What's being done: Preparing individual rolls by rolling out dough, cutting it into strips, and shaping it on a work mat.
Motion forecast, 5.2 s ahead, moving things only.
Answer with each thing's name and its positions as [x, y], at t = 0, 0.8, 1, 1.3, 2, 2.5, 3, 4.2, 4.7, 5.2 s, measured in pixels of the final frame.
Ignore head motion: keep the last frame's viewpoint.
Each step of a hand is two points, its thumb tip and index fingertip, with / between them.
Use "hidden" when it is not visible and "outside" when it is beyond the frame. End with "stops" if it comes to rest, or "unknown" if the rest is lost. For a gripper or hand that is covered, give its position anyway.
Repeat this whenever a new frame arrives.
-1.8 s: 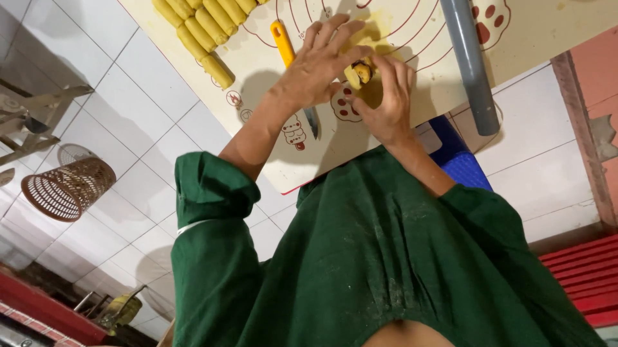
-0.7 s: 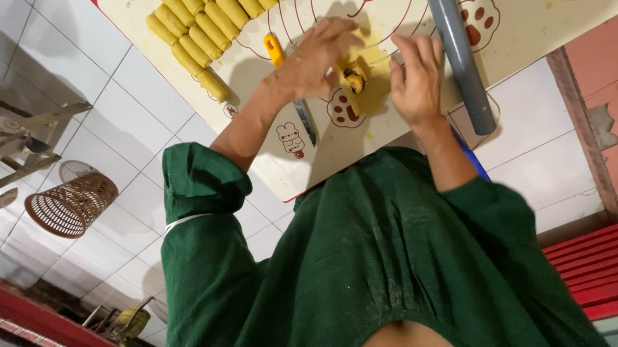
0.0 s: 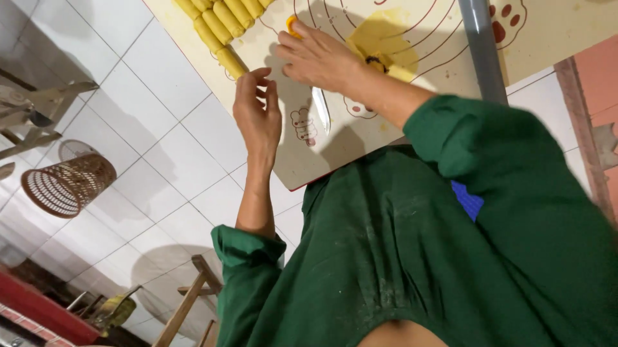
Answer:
yellow-handled knife: [311, 75] [520, 62] [540, 76] [524, 73] [443, 56] [438, 45] [437, 67] [436, 95] [429, 98] [425, 105]
gray rolling pin: [482, 46] [482, 46] [521, 9] outside [530, 47] stops
yellow dough with filling: [380, 54] [380, 54] [380, 54] [380, 54] [380, 54] [380, 65] [383, 62] [385, 69] [386, 71] [384, 74]
left hand: [268, 84]/[272, 73] [483, 68]/[456, 52] [514, 41]/[482, 18] outside [340, 12]/outside [350, 17]/outside [361, 18]/[376, 2] [392, 26]/[406, 26] [390, 32]/[399, 29] [391, 36]/[395, 39]
right hand: [316, 60]/[307, 62] [509, 80]/[532, 81] [525, 95]/[548, 99] [521, 92]/[530, 87] [449, 67]/[446, 49] [447, 54]/[442, 39] [459, 73]/[446, 60] [447, 104]/[447, 90] [439, 107]/[439, 92] [437, 111]/[435, 98]

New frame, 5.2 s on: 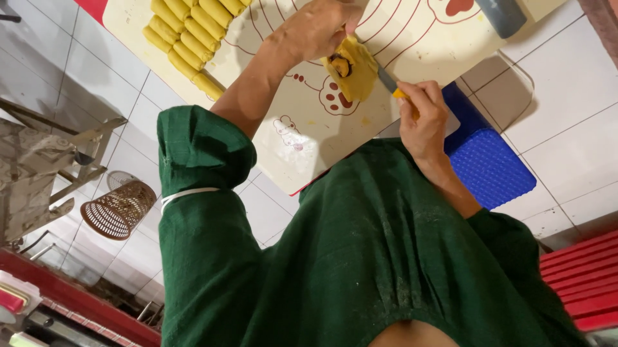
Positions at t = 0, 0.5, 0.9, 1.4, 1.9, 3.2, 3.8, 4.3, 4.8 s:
yellow-handled knife: [395, 90] [394, 86] [412, 76] [421, 55] stops
left hand: [345, 27]/[349, 30] [344, 30]/[350, 34] [345, 30]/[349, 34] [341, 33]/[352, 37] [335, 63]/[337, 47] [334, 68]/[338, 45] [335, 70]/[345, 43] [344, 75]/[350, 41] [347, 78]/[353, 53]
right hand: [406, 95]/[400, 82] [405, 97]/[399, 81] [423, 86]/[420, 68] [369, 59]/[363, 44] [366, 56]/[360, 53] [359, 63]/[354, 57] [362, 78]/[367, 59] [351, 77]/[356, 74] [351, 78]/[360, 77]

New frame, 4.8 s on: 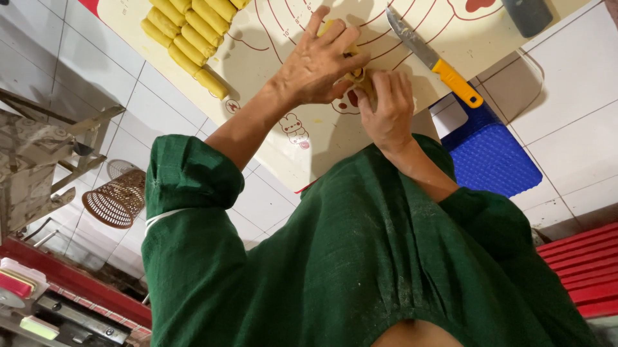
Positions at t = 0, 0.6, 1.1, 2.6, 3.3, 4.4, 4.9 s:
yellow-handled knife: [434, 61] [434, 61] [434, 61] [434, 61] [434, 61] [437, 62] outside
gray rolling pin: [526, 12] [526, 12] [526, 12] [526, 12] [526, 12] [526, 12] outside
left hand: [354, 82]/[361, 57] [354, 80]/[362, 54] [350, 80]/[363, 54] [364, 70]/[369, 65] [359, 72]/[371, 55] [359, 77]/[372, 51] [371, 81]/[369, 28]
right hand: [360, 84]/[369, 84] [362, 79]/[369, 80] [374, 84]/[374, 82] [365, 75]/[373, 76] [368, 96]/[363, 80] [435, 61]/[438, 32] outside

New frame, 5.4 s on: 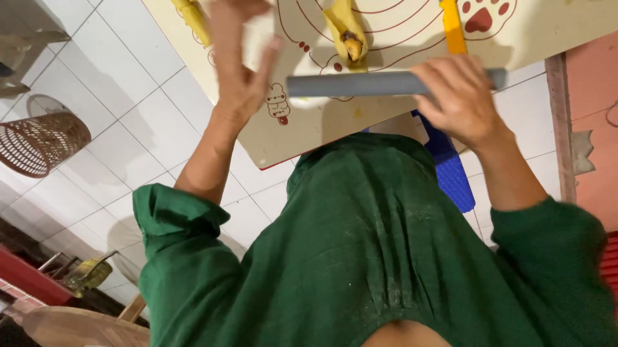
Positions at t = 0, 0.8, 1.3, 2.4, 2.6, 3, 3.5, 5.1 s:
gray rolling pin: [396, 83] [360, 70] [364, 75] [359, 84] [359, 84] [359, 84] [359, 84] [331, 29]
left hand: [273, 31]/[267, 12] [336, 90]/[323, 70] [334, 85]/[327, 58] [321, 43]/[332, 36] [325, 41]/[335, 32] [332, 21]/[337, 22] [317, 18]/[324, 9] [294, 57]/[286, 34]
right hand: [417, 91]/[414, 70] [381, 79]/[367, 53] [385, 69]/[373, 58] [337, 20]/[354, 21] [350, 10]/[349, 18] [342, 15]/[341, 18] [357, 14]/[340, 19] [351, 30]/[329, 5]

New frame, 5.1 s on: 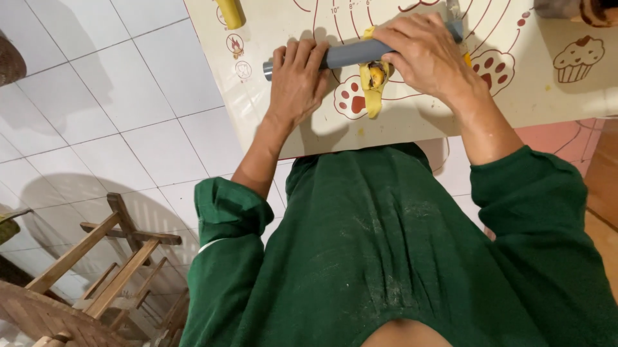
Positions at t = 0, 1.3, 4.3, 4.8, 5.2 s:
gray rolling pin: [363, 51] [359, 31] [369, 33] [362, 31] [354, 29]
left hand: [327, 69]/[325, 45] [332, 53]/[325, 27] [341, 68]/[341, 59] [333, 66]/[348, 40] [344, 60]/[337, 28]
right hand: [386, 60]/[374, 32] [361, 10]/outside [390, 37]/[362, 13] [378, 32]/[356, 3] unknown

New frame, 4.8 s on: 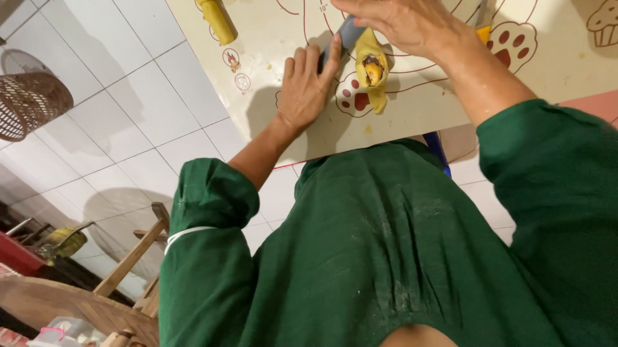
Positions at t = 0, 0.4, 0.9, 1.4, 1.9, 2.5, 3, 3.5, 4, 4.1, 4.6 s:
gray rolling pin: [353, 25] [344, 26] [364, 107] [373, 94] [369, 91] [367, 99] [368, 105] [382, 90] [380, 92] [380, 100] [384, 96]
left hand: [329, 66]/[337, 40] [335, 61]/[322, 29] [362, 101]/[362, 100] [361, 96]/[360, 90] [357, 94]/[350, 76] [370, 62]/[404, 60] [360, 74]/[396, 66] [357, 72]/[387, 59] [355, 70]/[387, 60] [356, 72]/[387, 61] [357, 70]/[389, 53]

